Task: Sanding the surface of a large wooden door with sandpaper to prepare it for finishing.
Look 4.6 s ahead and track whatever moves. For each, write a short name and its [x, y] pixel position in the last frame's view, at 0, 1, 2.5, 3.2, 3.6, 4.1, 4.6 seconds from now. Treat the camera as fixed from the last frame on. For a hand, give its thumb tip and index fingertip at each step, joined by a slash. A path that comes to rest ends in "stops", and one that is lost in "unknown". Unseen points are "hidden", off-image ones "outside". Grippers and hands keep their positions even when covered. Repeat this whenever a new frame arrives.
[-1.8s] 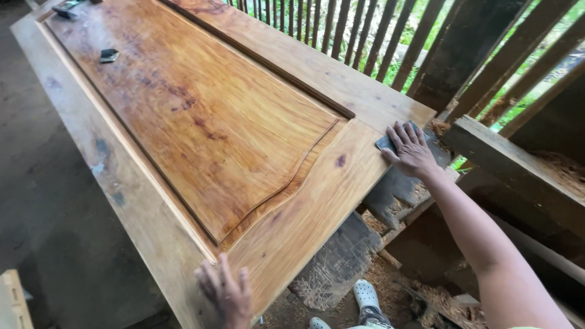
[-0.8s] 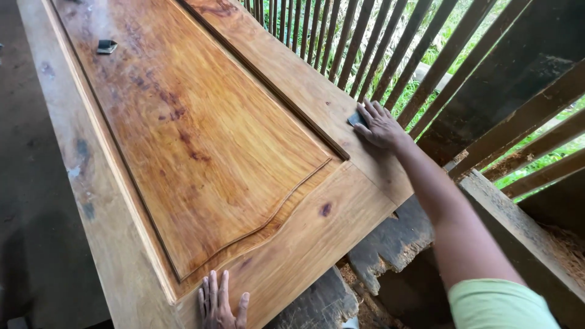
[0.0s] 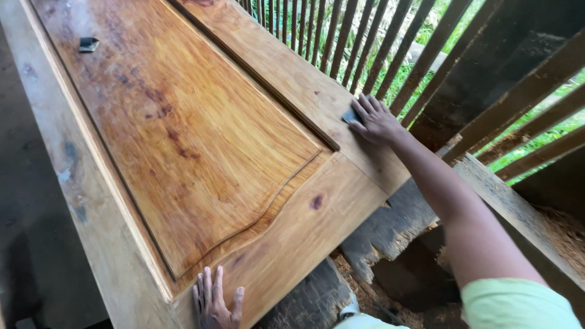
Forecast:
blue-grey folded sandpaper: [359, 114] [356, 118] [366, 183] [365, 145] [379, 136] [360, 116] [400, 143]
left hand: [243, 291]/[219, 271] [239, 289]/[222, 271] [233, 286]/[217, 273] [235, 288]/[219, 274] [236, 286]/[217, 273] [233, 281]/[217, 268] [237, 284]/[215, 272]
right hand: [350, 123]/[352, 99] [343, 127]/[347, 105] [355, 198]/[351, 169] [351, 154]/[353, 130] [367, 147]/[372, 123] [350, 120]/[357, 100] [394, 147]/[393, 132]

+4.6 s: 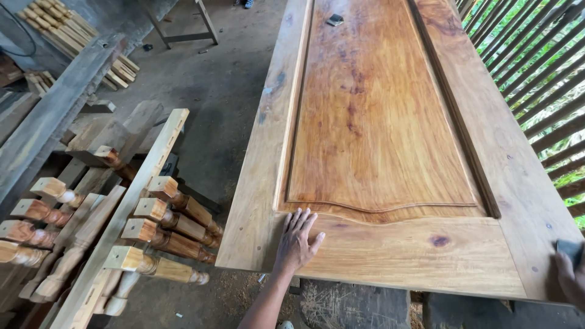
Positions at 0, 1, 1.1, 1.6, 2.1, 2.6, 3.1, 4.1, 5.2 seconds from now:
blue-grey folded sandpaper: [574, 254] [580, 242] [576, 253] [534, 227] [514, 266] [520, 191] [515, 272] [534, 251] [503, 205]
right hand: [562, 252]/[574, 238] [557, 239]/outside [547, 244]/[579, 231] [504, 225]/[524, 203] [487, 274]/[502, 244] [492, 189]/[511, 172] [488, 277]/[507, 249] [505, 250]/[525, 225] [475, 205]/[496, 187]

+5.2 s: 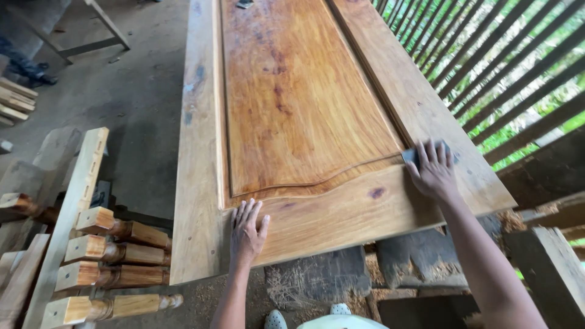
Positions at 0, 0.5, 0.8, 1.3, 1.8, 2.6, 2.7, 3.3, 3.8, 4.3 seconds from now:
blue-grey folded sandpaper: [428, 156] [436, 200] [443, 141] [442, 124] [472, 166] [449, 167] [451, 196] [442, 134] [423, 209] [411, 169]
right hand: [406, 162]/[420, 142] [414, 209]/[430, 184] [423, 146]/[437, 127] [424, 127]/[439, 110] [448, 174]/[462, 151] [427, 177]/[441, 152] [431, 209]/[443, 182] [419, 135]/[437, 119] [403, 221]/[417, 194] [390, 173]/[404, 152]

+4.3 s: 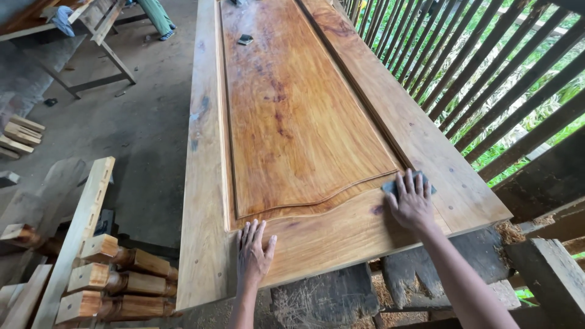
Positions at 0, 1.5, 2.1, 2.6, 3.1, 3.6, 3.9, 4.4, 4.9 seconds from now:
blue-grey folded sandpaper: [407, 187] [323, 223] [297, 232] [390, 199] [217, 249] [236, 247] [307, 224] [304, 219] [355, 198]
left hand: [274, 238]/[262, 221] [336, 242]/[335, 225] [323, 250]/[301, 219] [415, 222]/[397, 189] [242, 253]/[220, 234] [249, 257]/[239, 231] [324, 246]/[312, 210] [318, 224]/[316, 204] [371, 201]/[373, 188]
right hand: [387, 191]/[399, 170] [434, 196]/[447, 177] [443, 188]/[456, 170] [441, 185]/[452, 169] [363, 198]/[366, 194] [387, 193]/[387, 184] [428, 186]/[434, 169] [429, 178]/[439, 172] [428, 182]/[443, 171]

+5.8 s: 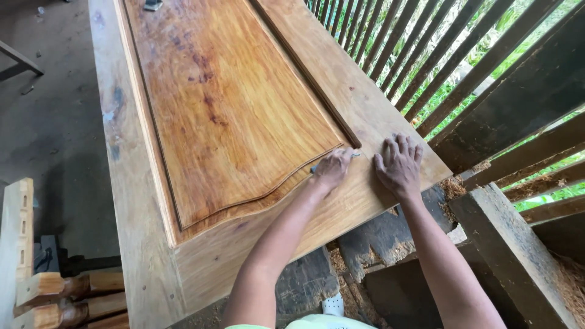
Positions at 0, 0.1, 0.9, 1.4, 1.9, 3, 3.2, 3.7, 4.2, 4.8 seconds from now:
blue-grey folded sandpaper: [335, 162] [337, 160] [345, 162] [345, 161] [328, 170] [298, 193] [237, 226] [301, 185] [237, 223] [292, 190]
left hand: [346, 161]/[351, 158] [350, 157]/[355, 156] [361, 155]/[359, 151] [359, 158]/[359, 154] [345, 167]/[345, 163] [319, 182]/[314, 177] [258, 217]/[258, 211] [326, 177]/[320, 187] [265, 220]/[264, 211] [307, 184]/[309, 177]
right hand: [376, 156]/[388, 138] [375, 156]/[387, 139] [376, 155]/[387, 138] [381, 154]/[384, 138] [377, 157]/[375, 143] [376, 155]/[374, 141] [374, 154]/[373, 140] [373, 155]/[372, 141] [370, 153]/[368, 140] [349, 161]/[345, 152]

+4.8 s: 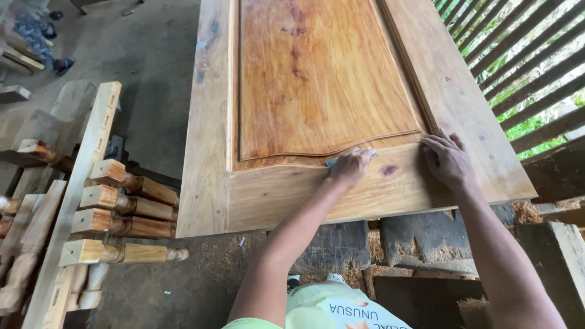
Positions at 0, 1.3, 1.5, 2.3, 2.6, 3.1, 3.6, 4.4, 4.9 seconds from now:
blue-grey folded sandpaper: [351, 160] [265, 167] [239, 171] [230, 167] [214, 170] [211, 168] [218, 167] [300, 166] [311, 167]
left hand: [369, 159]/[372, 153] [279, 162]/[287, 160] [252, 166]/[254, 170] [241, 169]/[249, 154] [227, 173]/[232, 159] [219, 170]/[229, 160] [229, 168]/[239, 160] [314, 170]/[320, 163] [329, 164]/[335, 157]
right hand: [423, 149]/[421, 138] [416, 151]/[420, 139] [402, 160]/[418, 144] [374, 164]/[403, 155] [375, 162]/[403, 153] [375, 164]/[402, 155] [377, 164]/[404, 155] [381, 165]/[406, 155] [384, 167]/[405, 154]

